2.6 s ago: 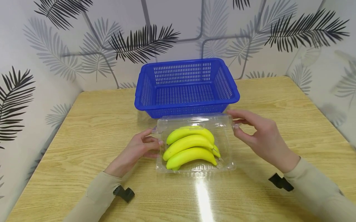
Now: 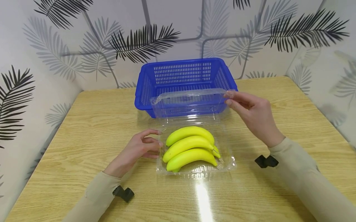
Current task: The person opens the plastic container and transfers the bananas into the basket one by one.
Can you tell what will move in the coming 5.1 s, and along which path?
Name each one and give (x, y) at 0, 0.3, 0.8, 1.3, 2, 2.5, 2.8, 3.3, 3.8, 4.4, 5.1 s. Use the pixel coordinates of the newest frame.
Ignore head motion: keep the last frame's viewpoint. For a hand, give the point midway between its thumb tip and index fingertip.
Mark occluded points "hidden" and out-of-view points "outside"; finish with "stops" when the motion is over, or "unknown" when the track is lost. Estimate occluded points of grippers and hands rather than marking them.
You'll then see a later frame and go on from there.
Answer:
right hand: (224, 101) (223, 100) (222, 98) (222, 97) (221, 95) (221, 95) (221, 95) (220, 96) (225, 93) (231, 94) (224, 107)

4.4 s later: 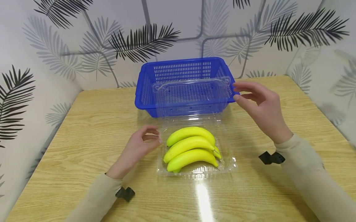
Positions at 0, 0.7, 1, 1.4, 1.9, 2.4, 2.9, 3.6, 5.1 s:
right hand: (231, 93) (224, 106) (216, 117) (204, 131) (197, 141) (196, 142) (196, 141) (196, 141) (201, 135)

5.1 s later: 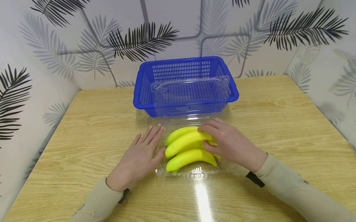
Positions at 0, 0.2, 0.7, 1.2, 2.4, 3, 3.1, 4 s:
yellow banana: (190, 138) (190, 137) (190, 136) (191, 131) (196, 122) (198, 119) (198, 118) (197, 108)
right hand: (200, 135) (200, 134) (201, 132) (202, 130) (207, 122) (209, 119) (209, 118) (210, 110)

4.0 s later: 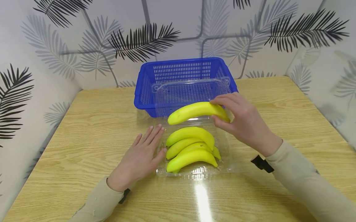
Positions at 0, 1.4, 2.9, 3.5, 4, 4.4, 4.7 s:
yellow banana: (199, 109) (198, 92) (196, 71) (196, 64) (196, 61) stops
right hand: (211, 111) (212, 96) (211, 77) (209, 69) (210, 65) stops

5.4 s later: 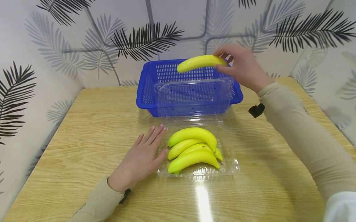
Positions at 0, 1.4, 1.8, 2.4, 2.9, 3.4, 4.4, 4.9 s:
yellow banana: (202, 61) (194, 80) (193, 82) (194, 88) (194, 89) (194, 92) (194, 96) (196, 98)
right hand: (212, 66) (203, 82) (201, 85) (201, 89) (201, 90) (201, 92) (200, 97) (200, 98)

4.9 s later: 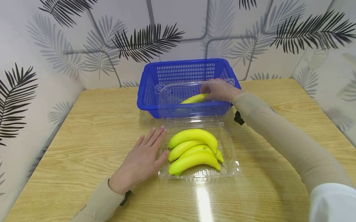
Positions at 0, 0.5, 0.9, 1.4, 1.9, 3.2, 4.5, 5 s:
right hand: (201, 99) (202, 100) (203, 101) (202, 99) (201, 96) (204, 87) (211, 63) (201, 69)

